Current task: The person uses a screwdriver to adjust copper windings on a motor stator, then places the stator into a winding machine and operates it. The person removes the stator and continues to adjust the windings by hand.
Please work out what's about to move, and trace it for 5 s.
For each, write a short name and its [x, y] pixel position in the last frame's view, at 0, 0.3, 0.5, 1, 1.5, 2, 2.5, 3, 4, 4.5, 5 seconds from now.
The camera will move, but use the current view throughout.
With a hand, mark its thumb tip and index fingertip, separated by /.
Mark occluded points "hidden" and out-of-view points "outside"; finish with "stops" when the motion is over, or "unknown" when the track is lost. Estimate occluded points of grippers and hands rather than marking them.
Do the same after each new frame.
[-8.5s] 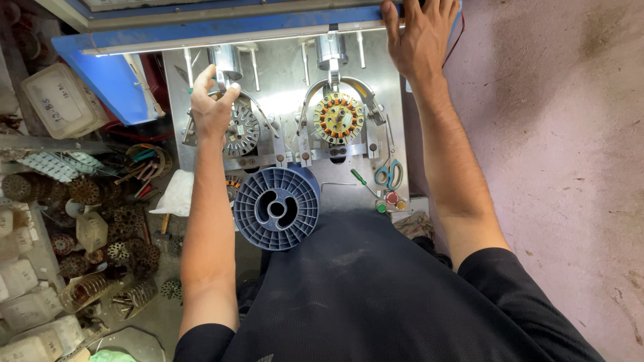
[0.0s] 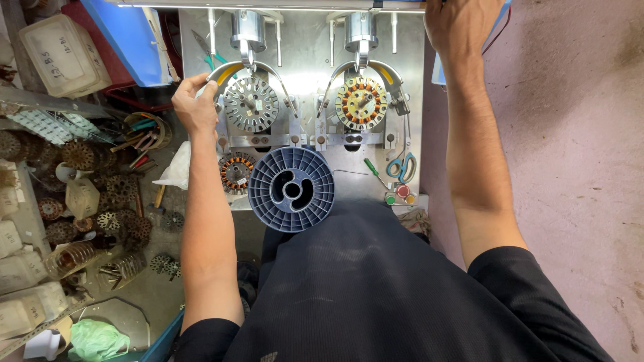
L-shaped hex key: [349, 172] [349, 172] [349, 172] [349, 172] [349, 172] [349, 172] [349, 172] [349, 172] [337, 168] [366, 145] [378, 141]
left hand: [213, 82]/[208, 75] [213, 82]/[203, 72] [240, 88]/[224, 68] [344, 46]/[340, 54] [368, 65]/[360, 53] [367, 128]/[357, 100] [395, 189]/[401, 178] [387, 183]/[385, 180] [376, 216]/[374, 211] [367, 167]/[367, 163] [373, 125]/[370, 120]

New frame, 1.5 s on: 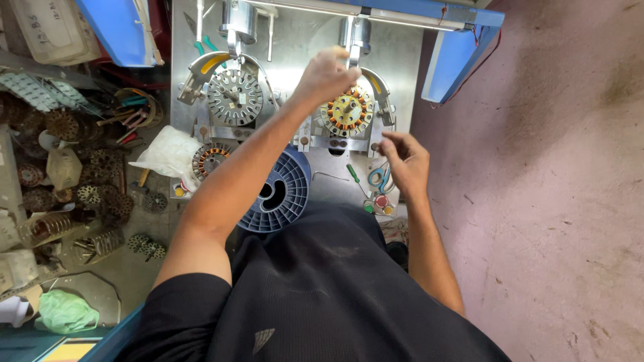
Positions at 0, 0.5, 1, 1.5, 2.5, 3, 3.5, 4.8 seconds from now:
L-shaped hex key: [329, 176] [329, 176] [329, 176] [329, 176] [316, 174] [348, 154] [361, 150] [360, 141]
left hand: [354, 75]/[349, 61] [347, 138]/[341, 108] [365, 203]/[373, 193] [359, 195]/[358, 193] [348, 226]/[348, 221] [348, 175]/[349, 172] [359, 134]/[357, 129] [353, 138]/[347, 126]
right hand: [386, 140]/[385, 133] [358, 92]/[362, 88] [377, 175]/[374, 163] [369, 203]/[369, 198] [324, 179]/[318, 168] [358, 160]/[358, 156] [367, 148]/[363, 151] [362, 148]/[366, 152]

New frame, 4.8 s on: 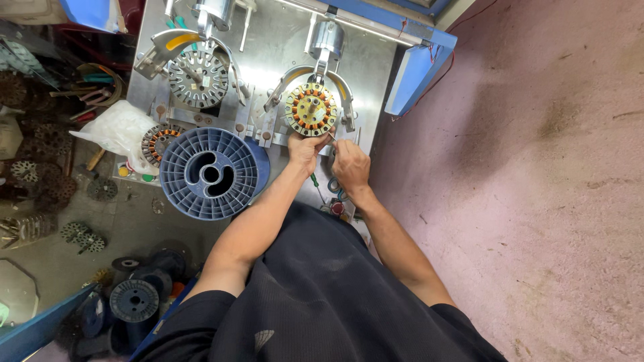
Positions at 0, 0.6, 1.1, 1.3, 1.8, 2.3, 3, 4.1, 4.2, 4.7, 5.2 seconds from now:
copper-wound stator with shaft: [311, 110] [311, 110] [281, 90] [242, 103] [159, 150] [124, 150] [123, 153] [221, 150] stops
bare grey stator with shaft: [198, 78] [198, 78] [198, 78] [198, 78] [198, 78] [198, 78] [206, 82] [334, 156] [339, 166] [322, 225] [306, 230]
L-shaped hex key: [333, 139] [293, 168] [279, 154] stops
left hand: [326, 134]/[322, 122] [294, 171]/[285, 154] [257, 236]/[273, 214] [181, 168]/[187, 151] [126, 157]/[137, 150] [95, 165]/[100, 152] [147, 61]/[139, 58] [297, 190]/[300, 182] [302, 187]/[298, 176] [329, 229]/[341, 220] [313, 221]/[329, 214]
right hand: [335, 144]/[338, 149] [316, 143]/[325, 129] [298, 82]/[303, 84] [294, 85]/[284, 92] [227, 134]/[212, 138] [183, 147]/[181, 149] [137, 181]/[151, 150] [330, 168]/[341, 150] [345, 174]/[349, 158] [340, 204]/[313, 199] [323, 206]/[301, 202]

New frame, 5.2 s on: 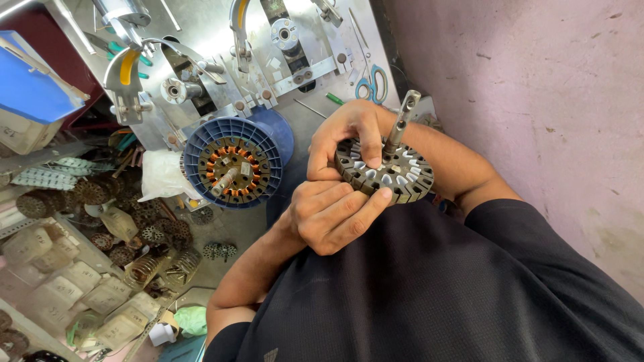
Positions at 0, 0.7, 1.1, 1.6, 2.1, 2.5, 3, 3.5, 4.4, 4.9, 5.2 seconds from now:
bare grey stator with shaft: [384, 168] [392, 139] [387, 148] [374, 117] [336, 43] [335, 35] [325, 25] [322, 18] [327, 26] stops
L-shaped hex key: [310, 109] [310, 109] [310, 109] [310, 109] [310, 109] [310, 109] [310, 109] [310, 109] [310, 109] [330, 110] [342, 112]
left hand: [375, 197]/[386, 188] [381, 170]/[384, 150] [385, 170]/[393, 156] [342, 139]/[343, 109] [326, 50]/[301, 31] [322, 35]/[299, 26] [313, 32]/[289, 24] [313, 30]/[287, 20] [314, 29]/[288, 24] [328, 84]/[313, 81] [338, 111]/[325, 106]
right hand: [379, 167]/[354, 172] [390, 133]/[367, 126] [390, 146]/[360, 147] [368, 113]/[350, 97] [341, 37]/[353, 13] [336, 26]/[346, 2] [329, 19]/outside [331, 15]/outside [355, 88]/[363, 57] [352, 120]/[358, 118] [353, 127]/[360, 122]

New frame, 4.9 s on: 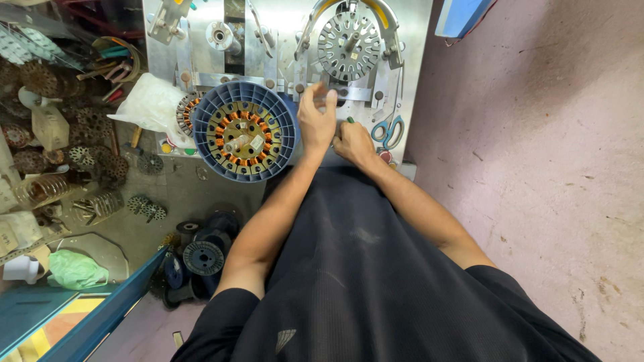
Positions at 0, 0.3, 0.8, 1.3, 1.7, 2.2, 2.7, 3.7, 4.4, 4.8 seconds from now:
L-shaped hex key: [332, 129] [328, 126] [330, 135] [341, 102] [341, 97] [344, 98] [343, 102] [346, 95] [362, 96] [357, 97]
left hand: [333, 93]/[321, 84] [328, 123]/[319, 113] [333, 117]/[327, 108] [339, 76]/[339, 69] [337, 74]/[336, 71] [337, 74]/[335, 69] [337, 80]/[340, 75] [342, 67]/[334, 58] [341, 70]/[334, 60] [348, 77]/[344, 72]
right hand: [336, 137]/[342, 137] [335, 142]/[342, 141] [333, 143]/[337, 144] [344, 115]/[351, 109] [349, 103]/[348, 104] [353, 101]/[347, 108] [348, 104]/[346, 111] [353, 105]/[353, 109] [370, 108]/[371, 105] [363, 104]/[364, 100]

